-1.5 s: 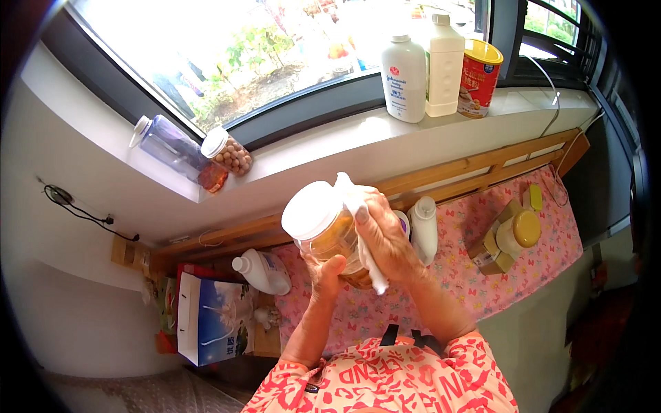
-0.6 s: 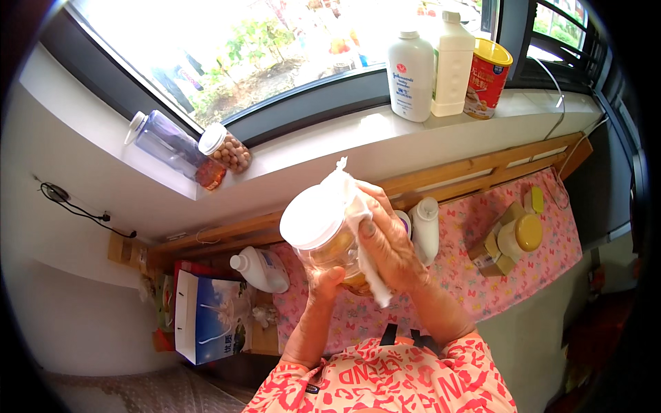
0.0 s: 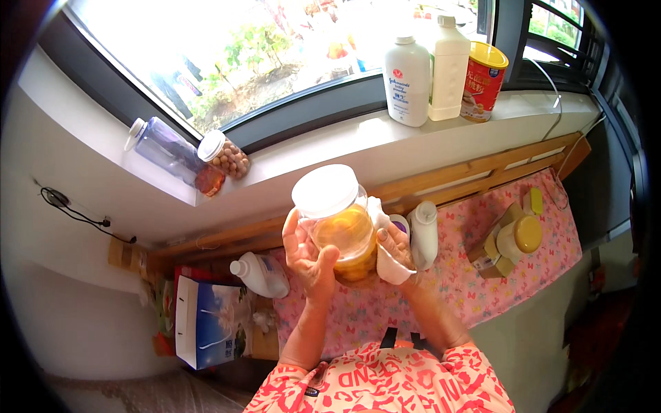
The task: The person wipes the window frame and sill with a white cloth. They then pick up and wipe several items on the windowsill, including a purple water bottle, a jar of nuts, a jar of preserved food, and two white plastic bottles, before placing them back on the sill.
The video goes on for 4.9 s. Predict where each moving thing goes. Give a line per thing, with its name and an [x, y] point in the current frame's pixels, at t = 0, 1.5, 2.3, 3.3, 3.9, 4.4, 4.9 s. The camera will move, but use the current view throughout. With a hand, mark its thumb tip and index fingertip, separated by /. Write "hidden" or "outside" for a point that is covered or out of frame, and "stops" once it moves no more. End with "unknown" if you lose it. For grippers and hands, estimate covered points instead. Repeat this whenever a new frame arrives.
clear jar of yellow preserves with white lid: [340, 226] [320, 245] [314, 233] [252, 158] [248, 137] stops
white cloth: [386, 246] [355, 240] [373, 244] [354, 247] [354, 250] [364, 254] [422, 250]
left hand: [335, 247]/[305, 212] [325, 279]/[327, 223] [306, 264]/[310, 204] [281, 163]/[231, 158] [274, 140]/[226, 146] [292, 140]/[234, 148] [429, 103]/[378, 75]
right hand: [377, 230]/[361, 214] [340, 279]/[353, 234] [369, 226]/[353, 214] [353, 241]/[349, 229] [352, 251]/[348, 236] [365, 260]/[361, 243] [436, 243]/[421, 235]

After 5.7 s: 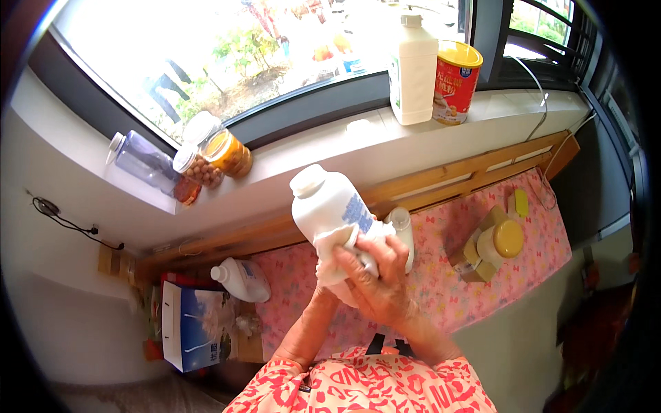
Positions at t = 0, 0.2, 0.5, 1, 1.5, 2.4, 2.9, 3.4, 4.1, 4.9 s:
white cloth: [341, 256] [344, 230] [336, 258] [354, 280] [315, 280] [335, 283] [352, 281] [358, 283] [331, 284] [352, 253]
white Johnson's baby powder bottle: [336, 219] [332, 261] [326, 282] [324, 297] [286, 259] [315, 290] [336, 302] [335, 311] [318, 281] [313, 287]
left hand: [341, 244]/[355, 218] [336, 276]/[349, 245] [324, 292]/[341, 255] [311, 308]/[334, 268] [288, 291]/[309, 242] [318, 315]/[332, 255] [340, 339]/[334, 262] [351, 341]/[336, 276] [349, 302]/[310, 248] [315, 309]/[329, 261]
right hand: [351, 274]/[345, 249] [364, 252]/[356, 222] [351, 273]/[342, 248] [346, 253]/[331, 244] [315, 299]/[315, 265] [335, 309]/[340, 266] [357, 292]/[337, 263] [344, 269]/[338, 258] [333, 296]/[330, 272] [349, 254]/[342, 238]

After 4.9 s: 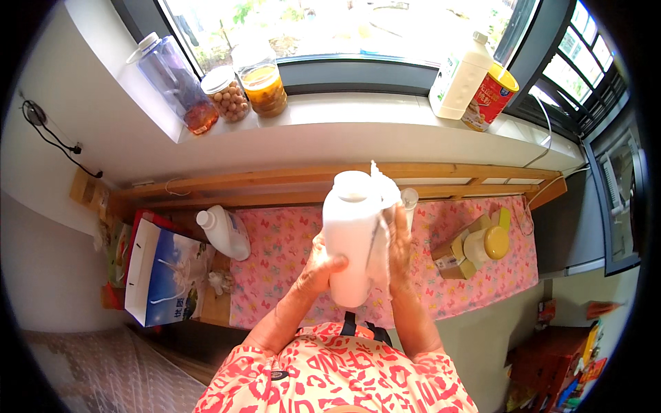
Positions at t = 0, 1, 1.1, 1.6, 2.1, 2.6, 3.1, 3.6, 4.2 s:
white cloth: [384, 212] [373, 242] [378, 234] [381, 206] [411, 225] [370, 209] [343, 199] [347, 180] [348, 236]
white Johnson's baby powder bottle: [350, 235] [328, 219] [334, 233] [349, 249] [334, 243] [339, 249] [334, 245] [330, 242] [307, 214]
left hand: [345, 260]/[354, 217] [353, 243]/[325, 210] [355, 258]/[332, 223] [362, 281]/[350, 235] [340, 273]/[337, 231] [344, 275]/[342, 223] [337, 272]/[337, 217] [331, 264]/[333, 221] [311, 240]/[315, 208]
right hand: [384, 211]/[375, 196] [365, 251]/[377, 226] [372, 243]/[382, 216] [378, 231]/[377, 202] [410, 221]/[425, 201] [371, 245]/[370, 216] [361, 226]/[353, 204] [357, 219]/[353, 190] [338, 270]/[339, 243]

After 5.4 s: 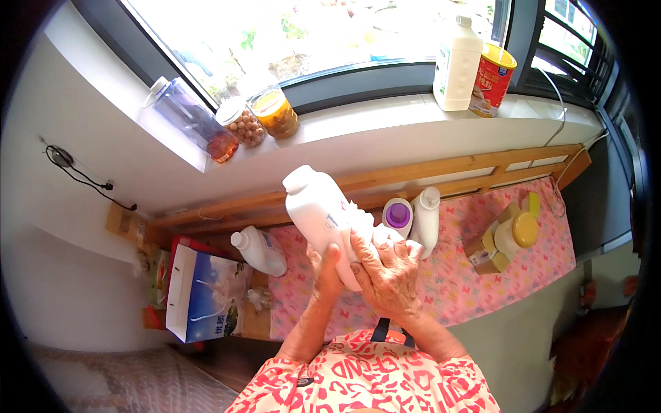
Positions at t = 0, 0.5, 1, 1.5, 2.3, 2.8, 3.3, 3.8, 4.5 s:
white cloth: [368, 230] [354, 183] [367, 198] [361, 197] [354, 201] [373, 230] [365, 258] [358, 219] [370, 185]
white Johnson's baby powder bottle: [323, 222] [353, 248] [351, 250] [364, 258] [329, 237] [323, 231] [307, 220] [307, 220] [359, 240]
left hand: [330, 249]/[338, 219] [346, 279]/[357, 235] [346, 286]/[356, 232] [350, 292]/[370, 232] [317, 272]/[339, 219] [290, 254]/[319, 195] [294, 241]/[309, 201] [299, 241]/[318, 208] [375, 264]/[356, 226]
right hand: [355, 267]/[354, 233] [363, 208]/[356, 185] [373, 215]/[367, 197] [379, 198]/[357, 199] [355, 247]/[358, 209] [380, 239]/[368, 220] [370, 258]/[379, 230] [361, 248]/[362, 219] [371, 203]/[372, 183]

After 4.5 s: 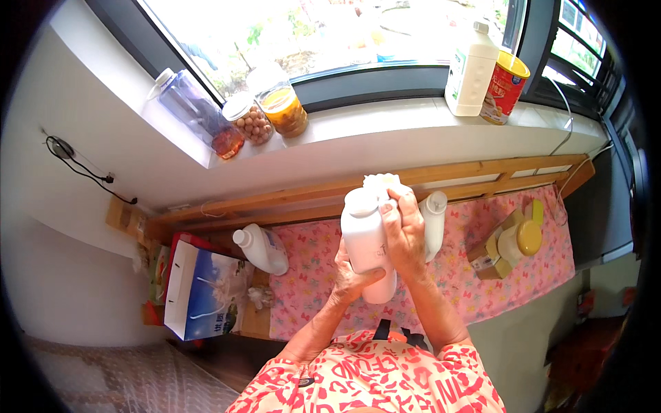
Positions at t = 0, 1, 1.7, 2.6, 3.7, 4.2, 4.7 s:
white cloth: [382, 189] [377, 217] [380, 224] [415, 228] [496, 180] [471, 182] [465, 228]
white Johnson's baby powder bottle: [368, 244] [347, 217] [334, 94] [328, 87] stops
white rectangular bottle with green label: [471, 71] [471, 71] [471, 71] [471, 71] [446, 160] [441, 235] [430, 243]
left hand: [383, 269]/[364, 229] [375, 245]/[337, 205] [366, 111]/[311, 93] [403, 119]/[371, 97] [440, 184]/[432, 170] [452, 265]/[437, 232] [443, 276]/[420, 233]
right hand: [383, 207]/[385, 188] [382, 218]/[373, 206] [383, 230]/[379, 208] [416, 234]/[411, 219] [492, 204]/[497, 180] [478, 212]/[472, 191] [462, 258]/[459, 241]

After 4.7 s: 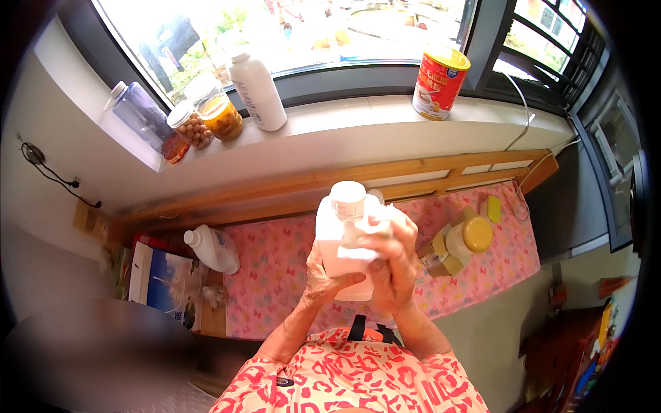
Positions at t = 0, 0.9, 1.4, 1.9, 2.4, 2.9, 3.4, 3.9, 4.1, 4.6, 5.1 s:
white cloth: [372, 225] [334, 252] [367, 253] [425, 253] [467, 197] [421, 256] [421, 266] [400, 267] [400, 256] [386, 240] [377, 202]
white rectangular bottle with green label: [346, 240] [319, 247] [335, 250] [381, 266] [383, 267] [378, 270] [380, 283] [388, 294] [386, 289] [353, 255] [350, 258]
left hand: [366, 272]/[343, 230] [336, 279]/[306, 241] [353, 280]/[314, 247] [377, 283]/[345, 257] [380, 287]/[352, 253] [377, 294]/[349, 256] [375, 300]/[353, 261] [381, 306]/[369, 266] [380, 308]/[365, 261] [371, 290]/[351, 247] [359, 295]/[347, 243]
right hand: [370, 255]/[365, 238] [324, 267]/[321, 251] [359, 267]/[363, 253] [422, 237]/[410, 228] [463, 215]/[464, 203] [421, 259]/[417, 247] [425, 257]/[411, 254] [421, 276]/[389, 286] [423, 270]/[399, 275] [388, 267]/[387, 243] [382, 215]/[372, 200]

